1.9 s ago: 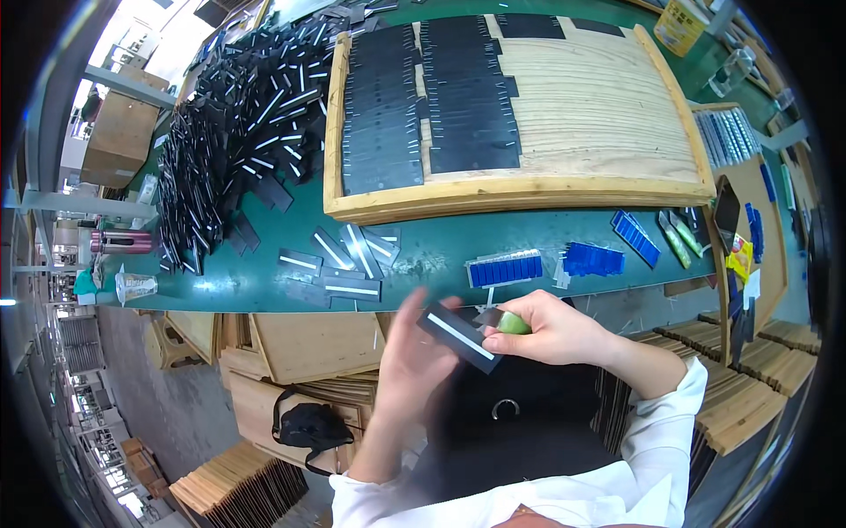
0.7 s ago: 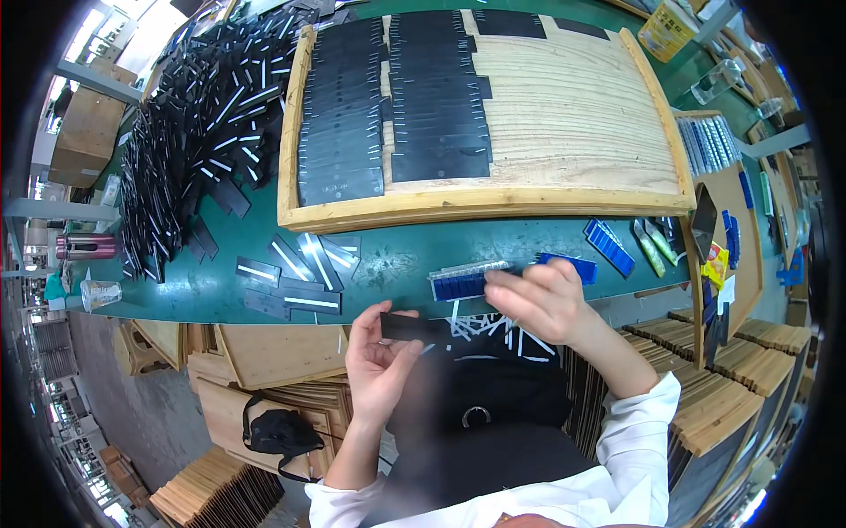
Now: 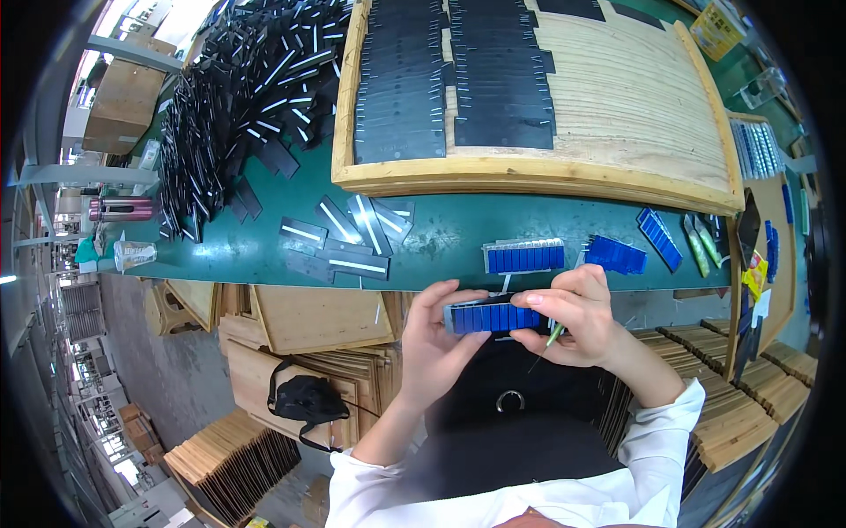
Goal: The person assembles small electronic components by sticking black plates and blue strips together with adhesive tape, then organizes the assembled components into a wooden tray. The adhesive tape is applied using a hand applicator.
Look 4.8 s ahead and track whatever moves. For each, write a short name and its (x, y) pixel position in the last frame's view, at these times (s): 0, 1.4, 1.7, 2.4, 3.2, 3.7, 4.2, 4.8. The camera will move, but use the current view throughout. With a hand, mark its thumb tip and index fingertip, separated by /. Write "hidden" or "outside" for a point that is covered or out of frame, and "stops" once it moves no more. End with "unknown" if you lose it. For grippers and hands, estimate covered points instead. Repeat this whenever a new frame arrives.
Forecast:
green-handled knife: (553, 338) (549, 336) (549, 337) (549, 335) (582, 299) (580, 310) (585, 305) (555, 309)
black plate: (484, 306) (484, 304) (484, 305) (482, 306) (497, 312) (486, 321) (505, 319) (462, 303)
blue cell strip: (497, 318) (490, 318) (490, 319) (487, 320) (496, 318) (486, 323) (504, 322) (461, 306)
right hand: (521, 333)/(525, 298) (507, 336)/(519, 299) (508, 336)/(522, 300) (507, 338)/(519, 300) (534, 310)/(537, 307) (529, 315)/(536, 308) (534, 313)/(536, 312) (517, 318)/(522, 293)

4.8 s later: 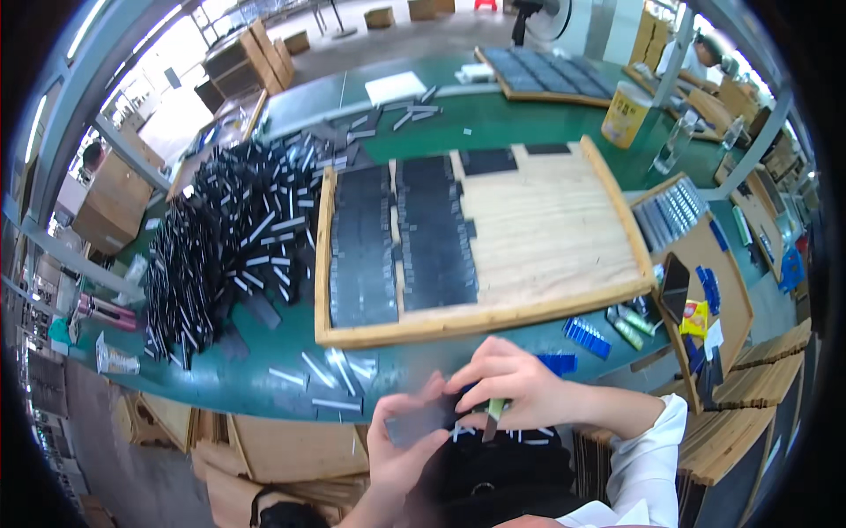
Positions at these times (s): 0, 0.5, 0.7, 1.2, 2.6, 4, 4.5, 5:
green-handled knife: (494, 413) (528, 179) (524, 181) (559, 188) (491, 437) (507, 404) stops
black plate: (423, 421) (492, 171) stops
black plate: (336, 404) (336, 404) (354, 402) (394, 390) (434, 438) (416, 424) (426, 424) (431, 425)
white tape liner: (336, 404) (336, 404) (355, 402) (395, 392) (439, 438) (475, 434) stops
left hand: (449, 433)/(418, 403) (327, 401)/(297, 371) (345, 402)/(316, 378) (381, 409)/(354, 383) (443, 453)/(417, 417) (427, 440)/(400, 417) (437, 438)/(410, 408) (443, 439)/(416, 408)
right hand: (468, 426)/(465, 407) (520, 178)/(521, 166) (517, 179)/(517, 166) (552, 212)/(542, 197) (476, 453)/(470, 409) (490, 399)/(486, 379) (491, 397)/(482, 374) (492, 398)/(482, 364)

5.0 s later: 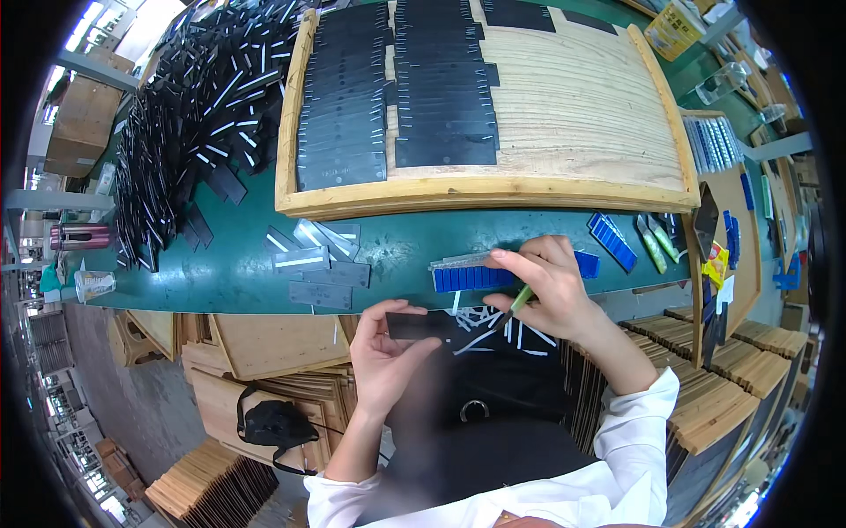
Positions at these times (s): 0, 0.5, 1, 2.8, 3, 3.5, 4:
green-handled knife: (518, 302) (515, 326) (511, 351) (493, 333) (519, 326) (536, 329) (531, 328)
black plate: (420, 326) (424, 325) (435, 329) (440, 347) (441, 352) (446, 336) (433, 342)
blue cell strip: (473, 277) (473, 280) (451, 342) (440, 351) (441, 354) (446, 337) (434, 346)
left hand: (433, 342)/(403, 300) (437, 339)/(405, 298) (450, 350)/(411, 304) (456, 367)/(408, 312) (454, 369)/(407, 320) (404, 334)/(408, 322) (464, 346)/(464, 332)
right hand: (496, 297)/(494, 253) (502, 301)/(491, 279) (481, 351)/(483, 316) (455, 354)/(462, 283) (478, 340)/(504, 320) (485, 337)/(492, 329) (482, 338)/(485, 329)

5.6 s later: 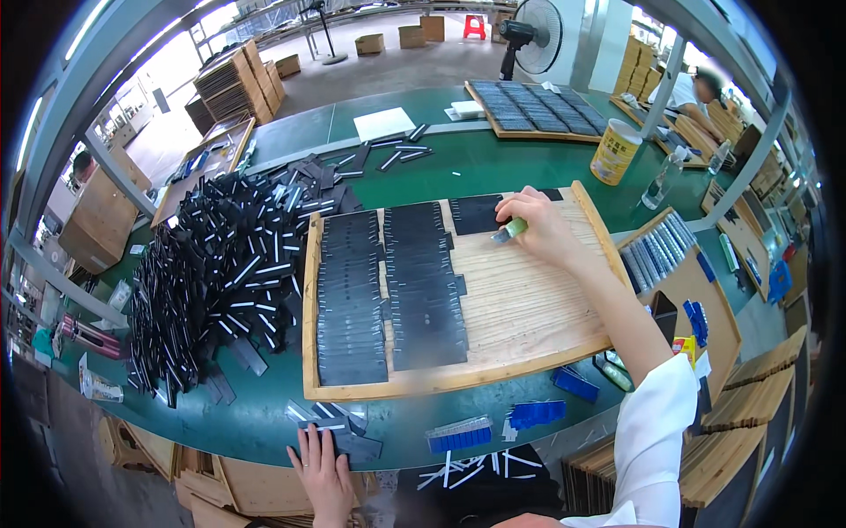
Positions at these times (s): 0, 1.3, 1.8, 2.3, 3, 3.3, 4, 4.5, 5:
green-handled knife: (510, 230) (445, 496) (464, 475) (477, 491) (493, 491) (501, 490) (493, 486) stops
black plate: (346, 453) (402, 479) (426, 497) (416, 474) (417, 474) (431, 474) stops
blue cell strip: hidden (458, 439) (458, 439) (458, 439) (457, 440) (447, 479) (442, 481) stops
white tape liner: hidden hidden (426, 497) (433, 506) (463, 483) hidden hidden hidden hidden
left hand: (341, 458)/(325, 434) (407, 483)/(412, 471) (424, 513)/(404, 474) (416, 488)/(394, 459) (418, 487)/(391, 455) (433, 491)/(400, 455) stops
right hand: (510, 229)/(506, 223) (451, 487)/(442, 471) (448, 487)/(446, 444) (466, 494)/(464, 468) (486, 451)/(475, 445) (479, 477)/(477, 467) (469, 486)/(464, 464) (462, 487)/(458, 464) (457, 492)/(454, 465)

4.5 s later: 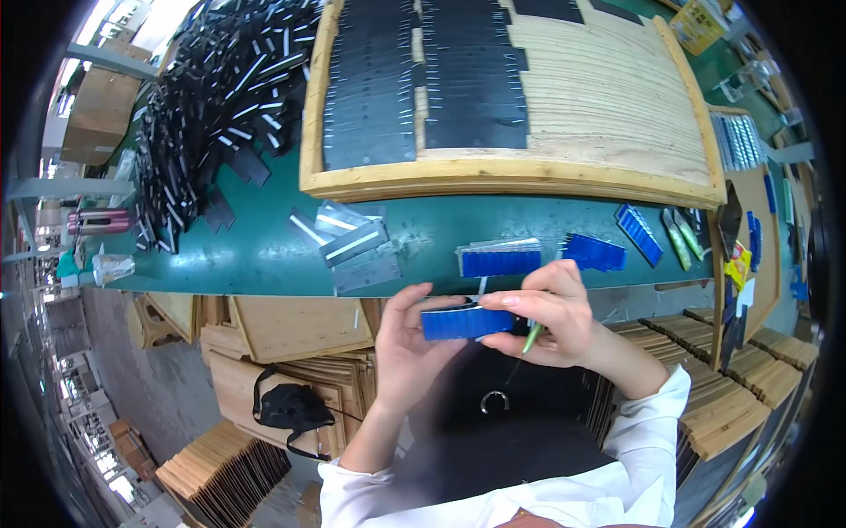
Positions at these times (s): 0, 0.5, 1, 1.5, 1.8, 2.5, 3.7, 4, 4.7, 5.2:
green-handled knife: (531, 338) (529, 340) (535, 327) (556, 310) (561, 320) (562, 306) (585, 39) (633, 16) (474, 359) (500, 316)
black plate: (463, 313) (458, 310) (468, 322) (467, 323) (469, 321) (470, 323) (546, 23) (551, 14) stops
black plate: (366, 273) (366, 273) (366, 273) (366, 273) (366, 273) (366, 273) (375, 278) (374, 276) (437, 321) (452, 338)
left hand: (463, 343)/(426, 285) (457, 343)/(422, 282) (460, 351)/(418, 289) (450, 344)/(415, 300) (430, 323)/(441, 307) (481, 344)/(465, 286) (380, 309)/(368, 282) (384, 305)/(382, 279) (431, 337)/(427, 299) (448, 362)/(429, 310)
right hand: (494, 335)/(499, 299) (487, 342)/(493, 300) (484, 338)/(502, 270) (502, 325)/(511, 314) (508, 327)/(515, 319) (507, 319)/(513, 312) (585, 36)/(581, 28) (606, 15)/outside (492, 325)/(468, 310) (474, 333)/(481, 266)

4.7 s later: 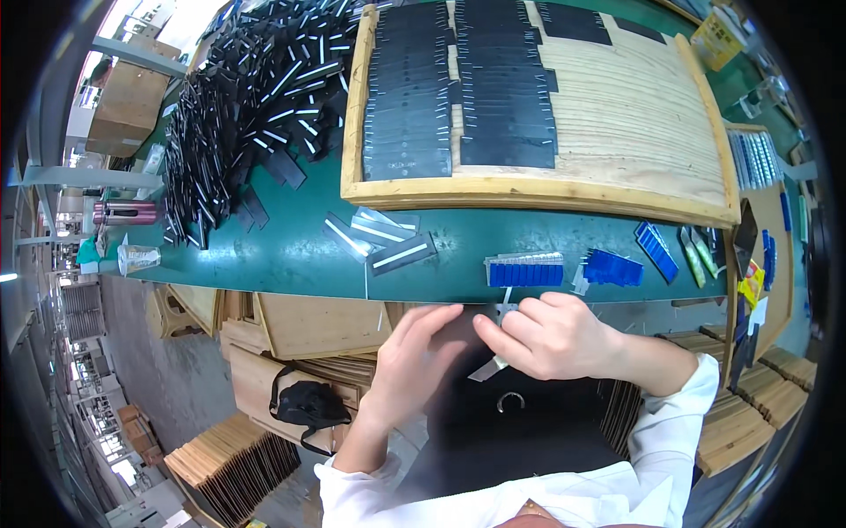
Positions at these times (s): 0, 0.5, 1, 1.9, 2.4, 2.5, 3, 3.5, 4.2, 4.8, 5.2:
green-handled knife: (496, 364) (522, 325) (559, 308) (552, 347) (550, 343) (544, 344) (545, 346) (546, 346) (569, 316) (572, 331) (573, 309)
black plate: (463, 327) (477, 344) (447, 314) (482, 315) (486, 317) (482, 316) (485, 314) (482, 315) (488, 335) (476, 335) (516, 325)
blue cell strip: (526, 275) (526, 275) (522, 277) (496, 327) (491, 328) (486, 327) (490, 326) (487, 328) (488, 339) (476, 337) (516, 327)
white tape liner: hidden (472, 345) (478, 328) hidden hidden hidden hidden hidden hidden hidden hidden
left hand: (456, 343)/(454, 307) (471, 367)/(456, 317) (445, 330)/(422, 294) (485, 344)/(451, 290) stops
right hand: (514, 333)/(493, 318) (497, 340)/(506, 278) (540, 297)/(540, 276) (521, 339)/(529, 311) (516, 339)/(522, 306) (507, 341)/(519, 305) (505, 346)/(526, 306) (506, 345)/(527, 306) (523, 334)/(534, 324) (519, 339)/(533, 328) (528, 324)/(529, 315)

